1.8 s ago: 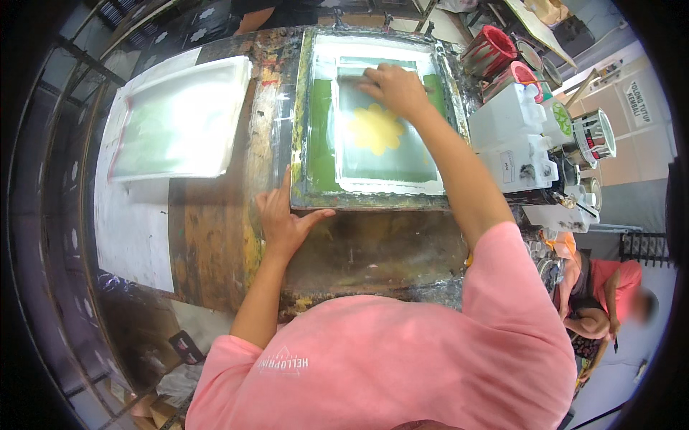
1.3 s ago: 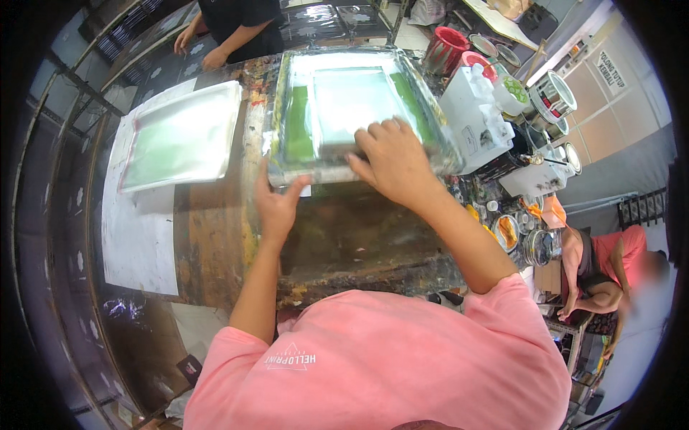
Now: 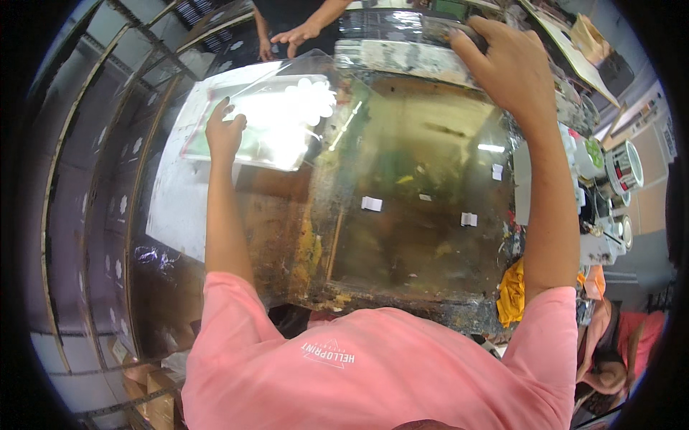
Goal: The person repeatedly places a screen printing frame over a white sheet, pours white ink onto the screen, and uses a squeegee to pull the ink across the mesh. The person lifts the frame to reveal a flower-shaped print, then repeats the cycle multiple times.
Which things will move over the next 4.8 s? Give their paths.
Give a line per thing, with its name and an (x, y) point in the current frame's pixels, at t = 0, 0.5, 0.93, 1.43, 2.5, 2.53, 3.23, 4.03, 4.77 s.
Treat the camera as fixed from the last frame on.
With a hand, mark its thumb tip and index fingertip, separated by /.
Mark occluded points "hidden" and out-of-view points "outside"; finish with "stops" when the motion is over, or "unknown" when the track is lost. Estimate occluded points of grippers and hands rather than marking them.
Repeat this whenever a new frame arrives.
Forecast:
screen printing frame: (431, 56) (429, 57) (427, 57) (435, 56) (443, 65) (436, 64) (434, 140) stops
wooden squeegee: (458, 35) (458, 35) (452, 34) (457, 33) hidden hidden (429, 191) (424, 102) (427, 187)
clear plastic sheet: (282, 105) (214, 50) (214, 50) (214, 50) hidden hidden hidden hidden hidden
clear plastic sheet: hidden hidden (250, 123) (315, 125) (422, 165) (421, 165) hidden hidden hidden
left hand: (240, 119)/(227, 101) (252, 137)/(236, 122) (258, 141)/(259, 135) (395, 173)/(384, 157) (464, 249)/(462, 195) (464, 248)/(462, 195) (387, 215)/(356, 173) (386, 227)/(355, 180) (386, 220)/(352, 176)
right hand: (453, 38)/(474, 33) (462, 40)/(480, 38) (453, 36)/(471, 35) (454, 36)/(475, 39) (452, 28)/(474, 42) (452, 30)/(474, 43) (427, 200)/(438, 189) (421, 106)/(432, 100) (423, 196)/(437, 185)

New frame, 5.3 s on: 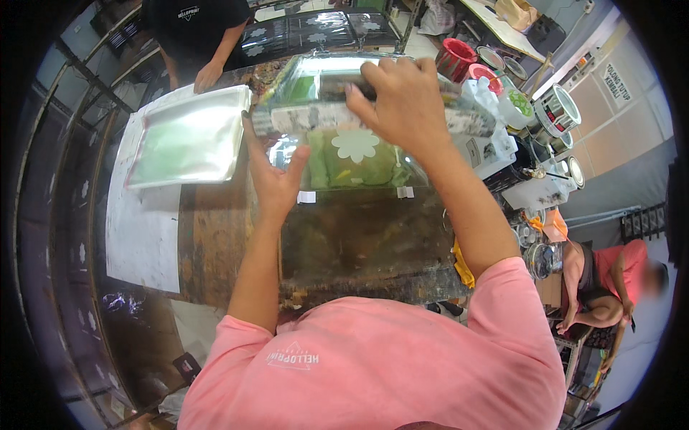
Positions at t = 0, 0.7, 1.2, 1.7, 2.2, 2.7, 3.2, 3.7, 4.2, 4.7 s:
screen printing frame: (350, 99) (336, 46) (331, 47) (335, 45) (331, 53) (335, 55) (350, 52) (347, 53) (343, 90) (360, 131)
wooden squeegee: (355, 88) (346, 18) (355, 16) (356, 18) (352, 26) (352, 26) (353, 38) (353, 51) (353, 64) (359, 190)
clear plastic sheet: (350, 154) (362, 131) (213, 110) (172, 111) (172, 111) (172, 111) (172, 111) hidden hidden hidden
clear plastic sheet: hidden hidden hidden hidden (185, 143) (205, 131) (340, 141) (353, 151) stops
left hand: (307, 146)/(258, 118) (327, 147)/(302, 128) (187, 139)/(171, 128) (207, 167)/(192, 149) (212, 166)/(203, 155) (235, 138)/(233, 142) (406, 213)/(387, 161) (422, 221)/(402, 168) (324, 142)/(296, 120) (325, 217)/(290, 182)
right hand: (351, 92)/(372, 81) (349, 20)/(377, 27) (357, 25)/(378, 19) (357, 26)/(378, 17) (356, 32)/(376, 22) (355, 30)/(376, 20) (349, 22)/(377, 30) (345, 19)/(377, 27) (349, 69)/(373, 45) (358, 201)/(364, 187)

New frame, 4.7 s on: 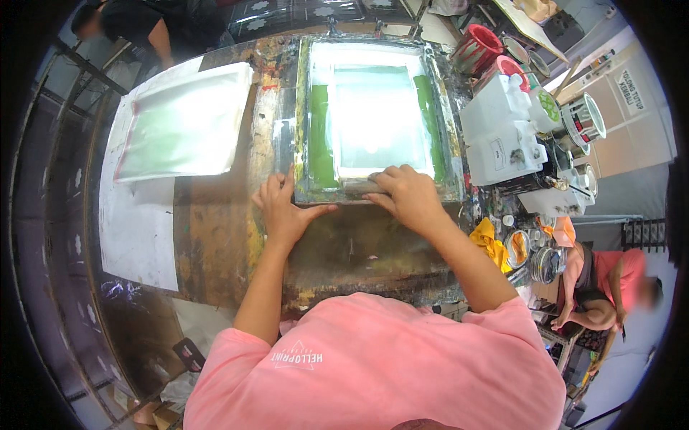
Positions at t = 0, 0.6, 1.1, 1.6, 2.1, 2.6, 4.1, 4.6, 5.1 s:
screen printing frame: (375, 118) (373, 120) (372, 116) (377, 95) (380, 35) (359, 34) (364, 33) (359, 27) (360, 26)
wooden squeegee: (371, 184) (353, 72) (362, 130) (385, 89) (378, 2) (375, 1) (373, 2) outside hidden
clear plastic sheet: (373, 155) (373, 155) (373, 155) (373, 155) (372, 132) (319, 119) (168, 65) (168, 65) hidden
clear plastic sheet: hidden hidden hidden hidden hidden hidden hidden (182, 124) (273, 127)
left hand: (332, 210)/(294, 171) (330, 214)/(290, 169) (331, 208)/(288, 165) (315, 141)/(264, 105) (332, 190)/(298, 162) (233, 131)/(214, 110) (363, 162)/(360, 154) (204, 154)/(196, 140) (359, 180)/(339, 144)
right hand: (370, 197)/(376, 180) (352, 78)/(363, 73) (360, 141)/(373, 127) (380, 97)/(402, 84) (389, 1)/(419, 15) (386, 3)/(413, 12) (389, 1)/(414, 11) (393, 3)/(424, 10) outside/(419, 8)

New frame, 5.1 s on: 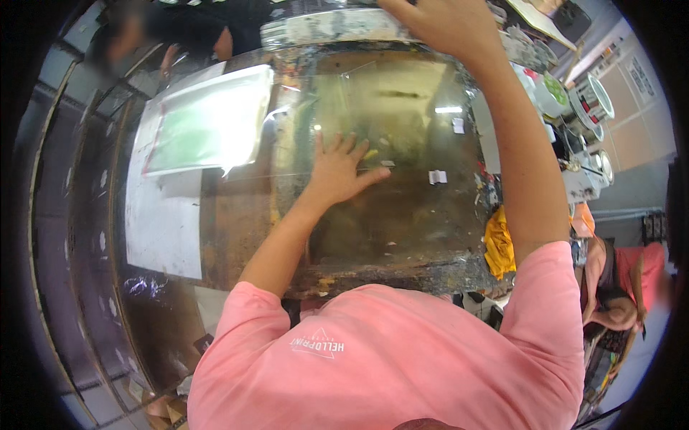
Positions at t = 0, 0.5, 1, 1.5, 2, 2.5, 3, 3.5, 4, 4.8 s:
screen printing frame: (366, 24) (380, 26) (370, 27) (382, 92) (367, 71) (382, 40) (387, 64) (389, 113) (392, 115) (392, 109)
wooden squeegee: hidden hidden hidden (396, 95) (386, 43) (385, 38) (385, 32) (389, 176) (373, 81) (388, 154)
clear plastic sheet: (296, 120) (377, 126) (383, 129) (378, 155) (375, 134) (383, 130) (385, 131) hidden hidden hidden
left hand: (379, 170)/(359, 137) (445, 202)/(429, 146) (449, 204)/(436, 148) (346, 141)/(309, 112) (356, 205)/(316, 157) (431, 205)/(415, 155) (365, 132)/(329, 106) (352, 199)/(316, 165) (351, 204)/(315, 163) (352, 193)/(310, 155)
right hand: outside/(417, 4) outside outside (388, 95)/(407, 66) (386, 51)/(417, 42) (382, 9)/(416, 13) (380, 38)/(401, 18) (389, 185)/(396, 169) (372, 89)/(382, 78) (387, 156)/(403, 145)

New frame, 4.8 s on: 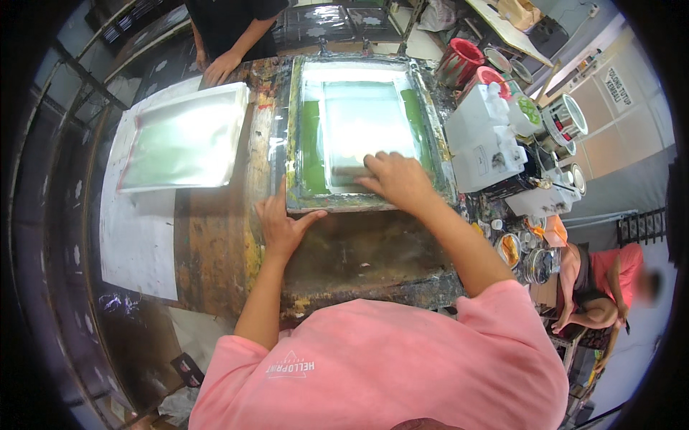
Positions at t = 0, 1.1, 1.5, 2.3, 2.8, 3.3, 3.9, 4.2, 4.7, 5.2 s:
screen printing frame: (366, 131) (364, 48) (368, 65) (422, 100) (390, 117) (386, 115) (382, 118) (367, 117) (366, 117) (360, 116)
wooden squeegee: (361, 175) (361, 17) (367, 35) (427, 119) (408, 167) stops
metal can of white ink: (564, 119) (564, 119) (564, 119) (564, 119) (561, 122) (552, 118) (576, 99) (508, 36) (420, 37) (412, 43)
clear plastic sheet: hidden (377, 139) (216, 128) (294, 47) (294, 47) (294, 47) hidden hidden hidden hidden
left hand: (325, 215)/(284, 176) (329, 143)/(304, 119) (177, 163)/(159, 145) (357, 150)/(357, 102) (351, 180)/(361, 136) (348, 188)/(358, 144) (356, 190)/(367, 150) (362, 185)/(372, 148) (366, 186)/(376, 155) (368, 181)/(378, 156)
right hand: (360, 178)/(376, 167) (367, 21)/(398, 27) (369, 39)/(395, 37) (367, 118)/(378, 76) (560, 118)/(590, 119) (551, 124)/(562, 111) (574, 100)/(588, 83) (503, 39)/(524, 10) (418, 53)/(428, 12) (412, 62)/(419, 19)

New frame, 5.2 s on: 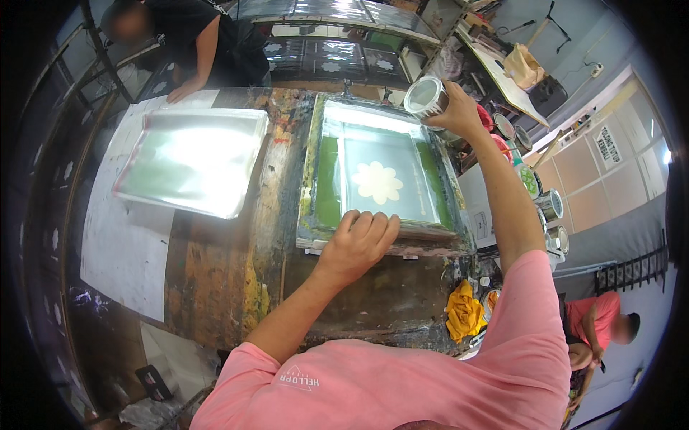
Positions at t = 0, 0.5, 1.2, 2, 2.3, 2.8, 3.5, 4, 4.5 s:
metal can of white ink: (430, 102) (429, 108) (423, 121) (419, 105) (415, 105) (414, 105) (414, 103) (414, 102) (417, 97)
right hand: (427, 121)/(441, 79) (425, 114)/(449, 93) (420, 128)/(447, 104) (411, 122)/(435, 84) (409, 124)/(426, 83) (412, 125)/(423, 83) (412, 124)/(423, 81) (412, 122)/(422, 79) (408, 110)/(433, 80)

